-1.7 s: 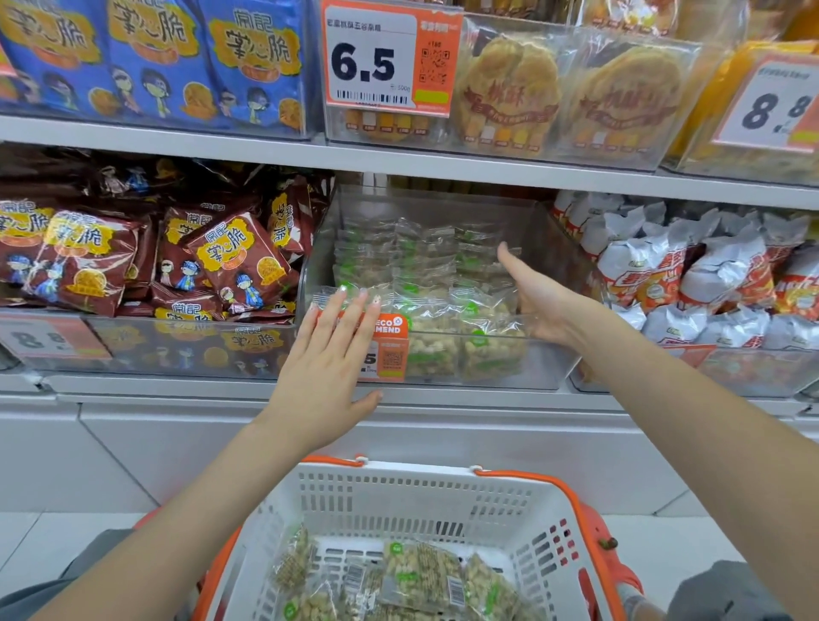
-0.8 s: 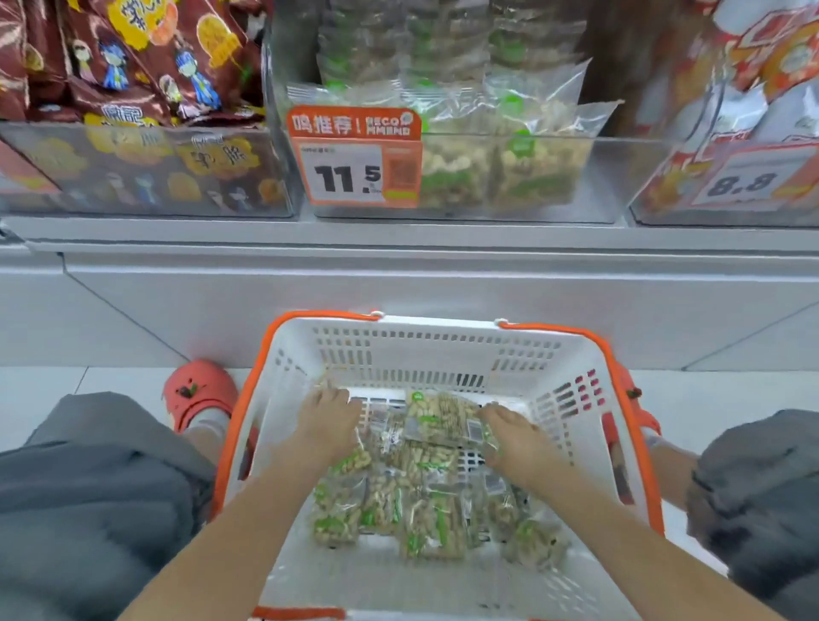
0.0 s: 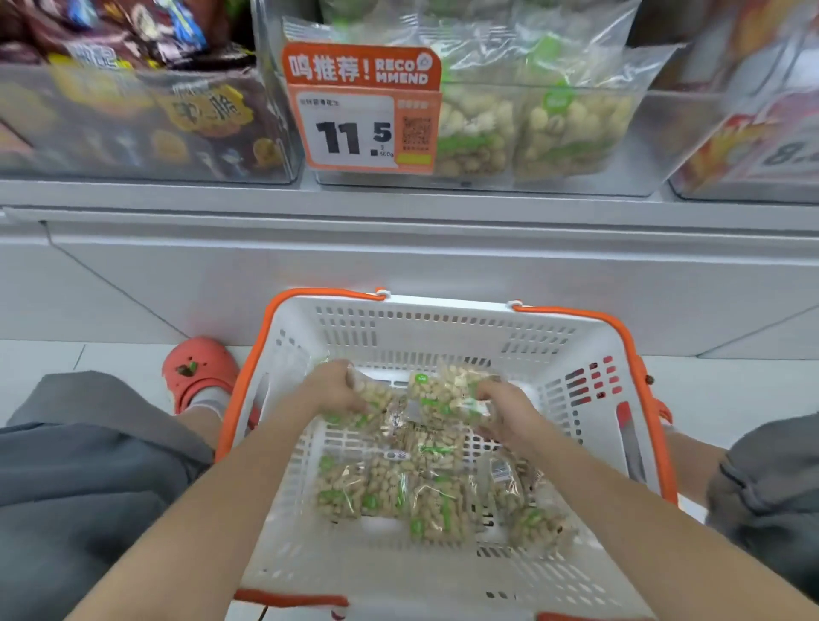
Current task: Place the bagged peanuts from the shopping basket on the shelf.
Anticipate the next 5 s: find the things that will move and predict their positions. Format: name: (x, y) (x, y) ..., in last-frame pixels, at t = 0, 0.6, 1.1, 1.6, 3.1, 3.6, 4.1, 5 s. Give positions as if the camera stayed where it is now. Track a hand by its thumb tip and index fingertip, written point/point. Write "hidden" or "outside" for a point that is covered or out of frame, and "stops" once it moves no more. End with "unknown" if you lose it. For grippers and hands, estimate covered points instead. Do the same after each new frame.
clear bag of peanuts: (369, 403) (432, 294) (457, 191) (519, 172) outside outside outside outside
clear bag of peanuts: (458, 391) (622, 325) (567, 179) (565, 180) outside outside outside outside
left hand: (369, 410)/(351, 394) (440, 265)/(427, 265) (462, 171)/(457, 176) (547, 163)/(524, 172) (492, 166)/outside (372, 157)/(407, 52) (371, 152)/(408, 49) (367, 165)/(404, 54)
right hand: (470, 396)/(470, 388) (577, 283)/(548, 300) (550, 163)/(526, 181) (560, 170)/(549, 161) (557, 1)/(551, 4) outside outside outside

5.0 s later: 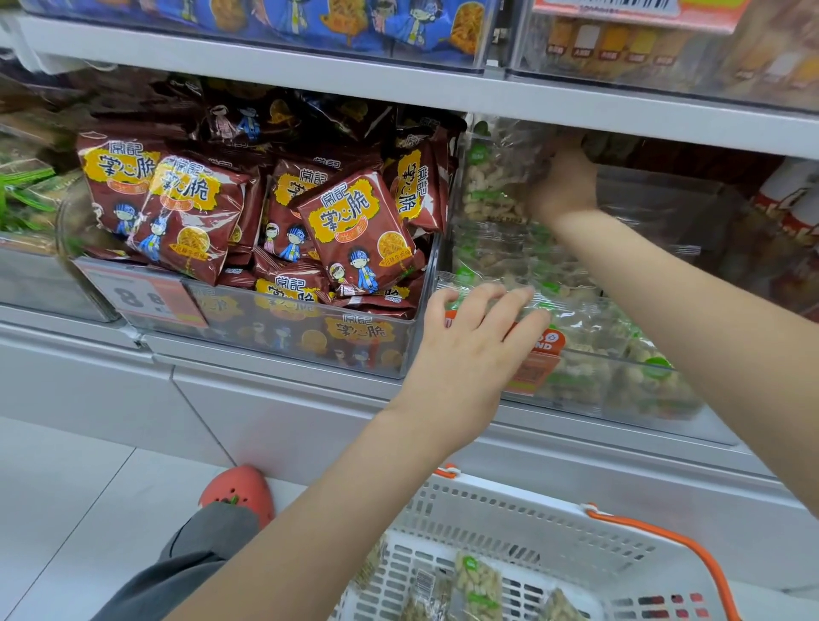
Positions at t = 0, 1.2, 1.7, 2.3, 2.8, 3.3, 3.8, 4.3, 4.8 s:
clear bag of peanuts: (504, 160) hidden hidden hidden (569, 154) stops
clear bag of peanuts: outside outside outside outside (578, 508) (596, 516) (614, 531) (626, 528) (663, 556)
clear bag of peanuts: outside outside outside outside (676, 560) (696, 539) (699, 537) (660, 495) (636, 533)
left hand: (474, 383)/(524, 316) outside/(413, 583) outside outside (557, 411)/(551, 450) (552, 409)/(565, 449) (562, 431)/(601, 469) (553, 411)/(589, 424) (630, 591)/(613, 455)
right hand: (509, 183)/(546, 154) outside outside (622, 583)/(608, 612) (655, 507)/(645, 513) (716, 477)/(668, 507) (706, 469)/(633, 459) (709, 470)/(660, 443) (653, 603)/(638, 414)

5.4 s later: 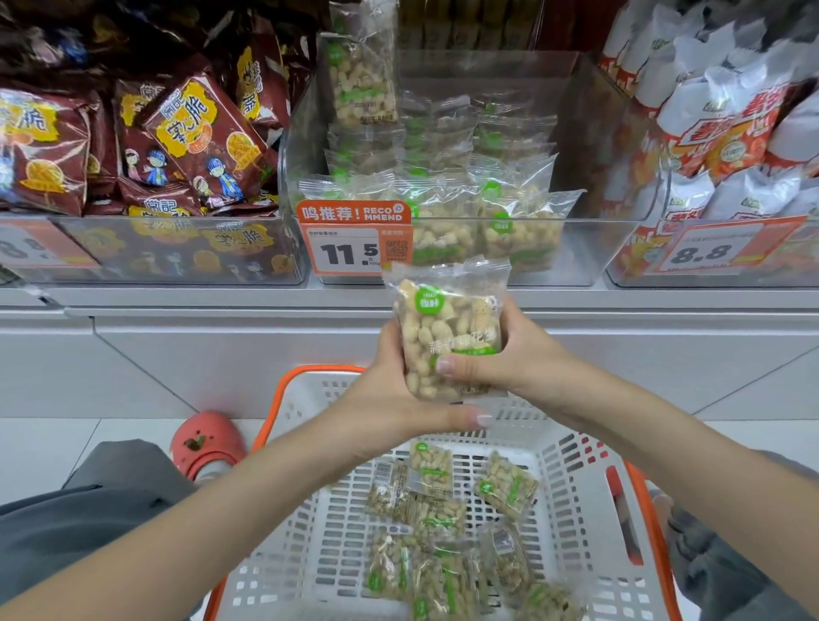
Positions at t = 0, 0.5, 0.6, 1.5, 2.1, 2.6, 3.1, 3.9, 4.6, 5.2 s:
clear bag of peanuts: (445, 328) (438, 265) (404, 206) (351, 74) (359, 91) (360, 102) hidden hidden hidden hidden
clear bag of peanuts: (450, 333) (442, 274) (413, 215) (350, 87) (358, 103) (359, 116) (356, 110) stops
clear bag of peanuts: (390, 563) (390, 563) (390, 563) (390, 563) (390, 563) (390, 563) (390, 563) (416, 586) (390, 402) (394, 327)
clear bag of peanuts: (507, 558) (507, 558) (507, 558) (507, 558) (507, 558) (507, 558) (507, 558) (487, 545) (473, 429) (489, 327)
left hand: (490, 428)/(446, 320) (490, 355)/(423, 255) (472, 294)/(376, 186) (396, 253)/(350, 214) (397, 255)/(352, 216) (395, 257)/(350, 219) (368, 464)/(374, 422) (435, 591)/(424, 562) (396, 418)/(394, 400) (403, 337)/(399, 328)
right hand: (437, 375)/(446, 296) (419, 319)/(435, 247) (384, 250)/(415, 170) (328, 118)/(394, 39) (347, 135)/(403, 52) (356, 124)/(411, 68) (472, 369)/(492, 347) (474, 562)/(499, 517) (507, 358)/(449, 395) (486, 307)/(460, 319)

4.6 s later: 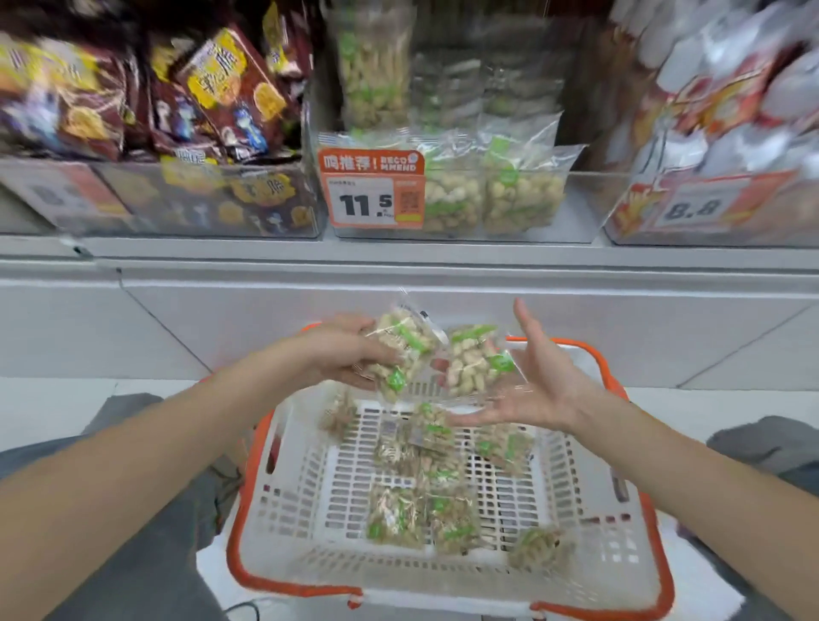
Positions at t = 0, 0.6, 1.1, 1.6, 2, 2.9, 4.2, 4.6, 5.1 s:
clear bag of peanuts: (401, 348) (407, 258) (431, 253) (465, 246) (464, 317) (463, 258) (361, 80) (366, 78) hidden
clear bag of peanuts: (479, 361) (493, 245) (493, 259) (487, 241) (474, 319) (470, 266) (363, 93) stops
left hand: (407, 358)/(404, 345) (416, 279)/(411, 271) (441, 260)/(446, 262) (501, 275)/(476, 253) (465, 360)/(459, 294) (485, 326)/(465, 258) (382, 219)/(359, 217) (406, 235)/(382, 232) (396, 416)/(385, 404)
right hand: (510, 299)/(456, 337) (493, 247)/(468, 263) (490, 248)/(473, 262) (487, 227)/(487, 227) (475, 373)/(447, 276) (455, 268)/(444, 257) (363, 78)/(422, 42) (391, 83)/(426, 65) (485, 375)/(492, 367)

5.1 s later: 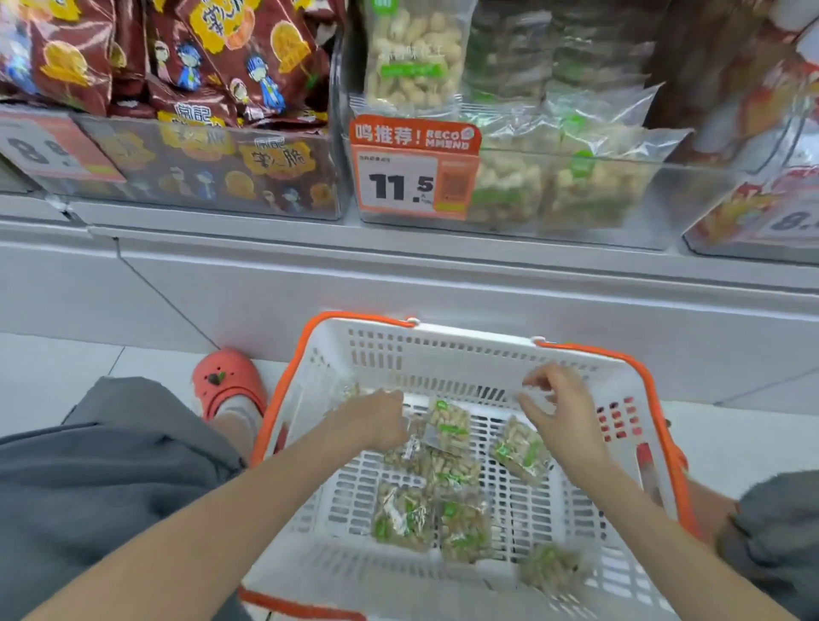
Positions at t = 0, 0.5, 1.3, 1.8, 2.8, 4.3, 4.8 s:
clear bag of peanuts: (403, 517) (410, 519) (476, 376) (533, 200) (532, 242) (535, 251) (558, 224)
clear bag of peanuts: (466, 529) (462, 516) (558, 408) (749, 209) (665, 222) (579, 247) (606, 209)
left hand: (412, 425)/(400, 408) (394, 528)/(389, 492) (474, 374)/(470, 346) (496, 217)/(496, 198) (583, 208)/(489, 206) (566, 340)/(508, 243) (575, 318)/(517, 219)
right hand: (516, 391)/(524, 383) (475, 521)/(474, 486) (541, 354)/(543, 338) (644, 203)/(607, 191) (591, 193)/(581, 226) (532, 261)/(517, 235) (526, 275)/(538, 221)

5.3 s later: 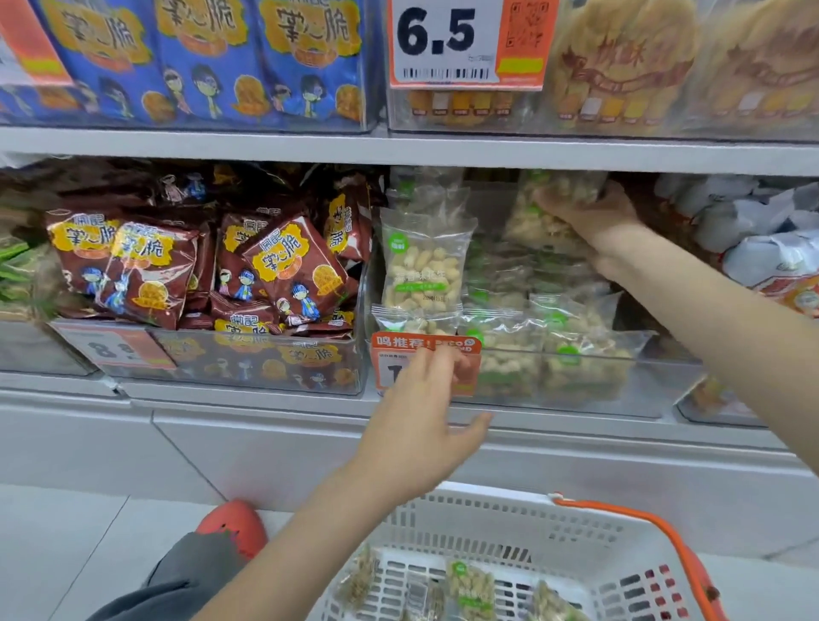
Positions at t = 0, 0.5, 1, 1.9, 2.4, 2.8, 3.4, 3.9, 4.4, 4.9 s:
clear bag of peanuts: (561, 205) (501, 186) (508, 182) (512, 190) (501, 189) (503, 186) (497, 196) (502, 193) (510, 232) hidden
clear bag of peanuts: (554, 211) (497, 191) (504, 186) (508, 195) (497, 194) (499, 191) (493, 202) (498, 199) (507, 238) hidden
clear bag of peanuts: (555, 606) (555, 606) (555, 606) (555, 606) (555, 606) (555, 606) (555, 606) (555, 606) (555, 606) (547, 620)
left hand: (493, 409)/(474, 369) (472, 410)/(468, 374) (480, 411)/(471, 378) (478, 414)/(469, 379) (481, 414)/(471, 380) (476, 415)/(469, 381) (477, 417)/(470, 382) (474, 419)/(467, 384) (444, 552)/(447, 513) outside
right hand: (533, 181)/(575, 174) (474, 184)/(515, 166) (468, 212)/(513, 168) (487, 195)/(524, 165) (466, 195)/(510, 167) (478, 189)/(514, 166) (495, 175)/(528, 161) (500, 199)/(532, 189) (606, 409)/(643, 397) outside/(563, 577)

